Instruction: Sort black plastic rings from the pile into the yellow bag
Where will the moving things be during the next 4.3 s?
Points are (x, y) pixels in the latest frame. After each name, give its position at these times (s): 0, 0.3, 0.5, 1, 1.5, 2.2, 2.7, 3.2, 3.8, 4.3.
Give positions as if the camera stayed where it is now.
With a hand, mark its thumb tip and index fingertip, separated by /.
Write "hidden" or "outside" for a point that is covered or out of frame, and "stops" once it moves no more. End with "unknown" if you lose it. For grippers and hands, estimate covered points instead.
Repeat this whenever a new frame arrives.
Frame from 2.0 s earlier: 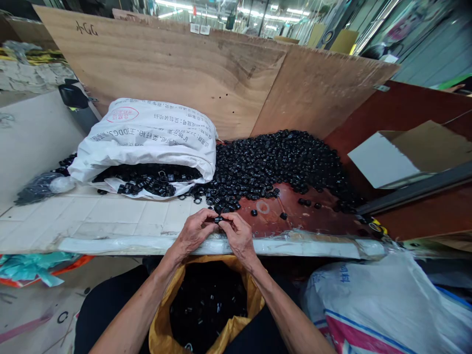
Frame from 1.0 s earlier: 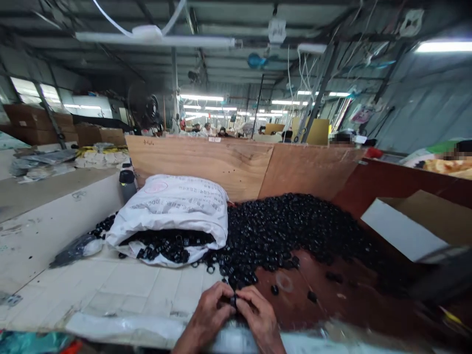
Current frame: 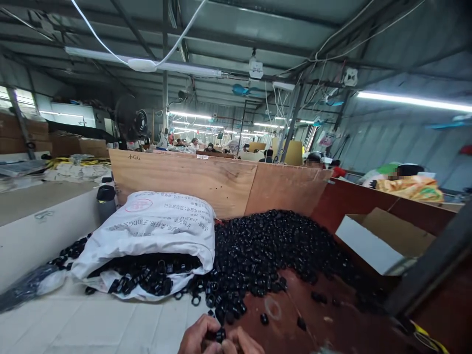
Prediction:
black plastic ring: (220, 335) (220, 337) (222, 347) outside hidden hidden hidden hidden hidden hidden
black plastic ring: hidden hidden hidden (207, 324) (207, 325) (217, 330) (220, 333) (221, 331) (218, 335) outside
left hand: (217, 345)/(217, 339) (218, 343)/(219, 338) outside/(222, 353) outside (209, 330)/(205, 317) (216, 340)/(215, 320) (219, 341)/(222, 333) (218, 341)/(221, 331) (218, 344)/(221, 334) outside

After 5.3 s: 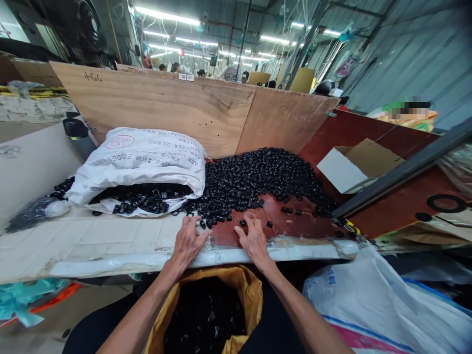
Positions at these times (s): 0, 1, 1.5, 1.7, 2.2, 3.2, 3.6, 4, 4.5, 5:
black plastic ring: (203, 224) (203, 231) (205, 233) (206, 234) (205, 231) hidden hidden hidden hidden hidden
black plastic ring: (243, 224) (206, 231) (206, 233) (207, 234) (206, 232) hidden hidden hidden hidden hidden
left hand: (206, 230)/(203, 222) (203, 237)/(201, 228) (203, 239)/(207, 233) (204, 239)/(208, 234) (202, 238)/(205, 233) (210, 231)/(209, 223) (207, 232)/(207, 225) (210, 232)/(209, 225) (211, 232)/(211, 227) (209, 227)/(206, 226)
right hand: (239, 227)/(241, 221) (208, 233)/(206, 230) (207, 231)/(209, 239) (208, 231)/(210, 236) (207, 236)/(208, 239) (220, 229)/(217, 223) (217, 230)/(214, 229) (219, 227)/(216, 223) (217, 229)/(215, 224) (215, 229)/(216, 226)

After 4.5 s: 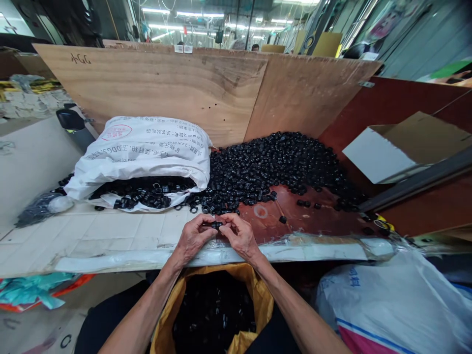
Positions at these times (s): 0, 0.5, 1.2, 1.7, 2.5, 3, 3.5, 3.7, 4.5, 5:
left hand: (216, 230)/(215, 224) (213, 225)/(209, 224) (216, 229)/(217, 223) (214, 228)/(215, 225) (213, 228)/(215, 227) (214, 228)/(217, 227) (213, 226)/(214, 224) (213, 230)/(215, 227) (216, 243)/(213, 237) (205, 219)/(207, 219)
right hand: (222, 227)/(220, 221) (219, 228)/(220, 223) (220, 227)/(219, 223) (218, 226)/(216, 226) (215, 227)/(212, 225) (219, 218)/(216, 229) unknown

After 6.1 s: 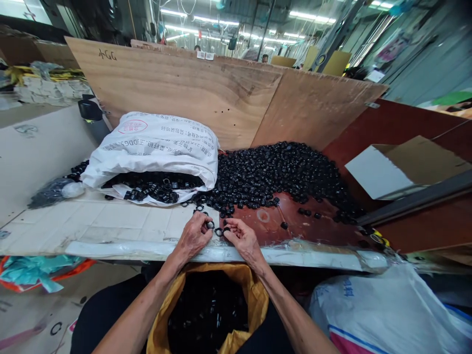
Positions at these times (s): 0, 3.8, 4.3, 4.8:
black plastic ring: (210, 225) hidden (208, 271) (211, 278)

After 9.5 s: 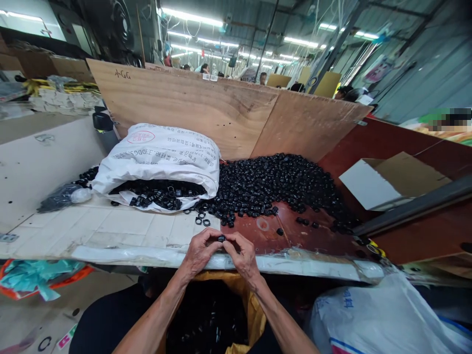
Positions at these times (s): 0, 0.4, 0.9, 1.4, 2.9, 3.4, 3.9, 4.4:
black plastic ring: (221, 238) (218, 253) hidden hidden hidden hidden hidden hidden
black plastic ring: (206, 222) (206, 222) (208, 224) (210, 229) (213, 230) stops
left hand: (221, 242)/(222, 237) (216, 259)/(221, 255) (208, 227)/(209, 224) (209, 231)/(211, 231) (215, 234)/(218, 232) stops
right hand: (227, 242)/(225, 241) (222, 252)/(221, 257) (223, 227)/(221, 224) (222, 230)/(219, 223) (218, 226)/(217, 238) (217, 228)/(217, 236) (218, 231)/(215, 231) (218, 226)/(218, 235)

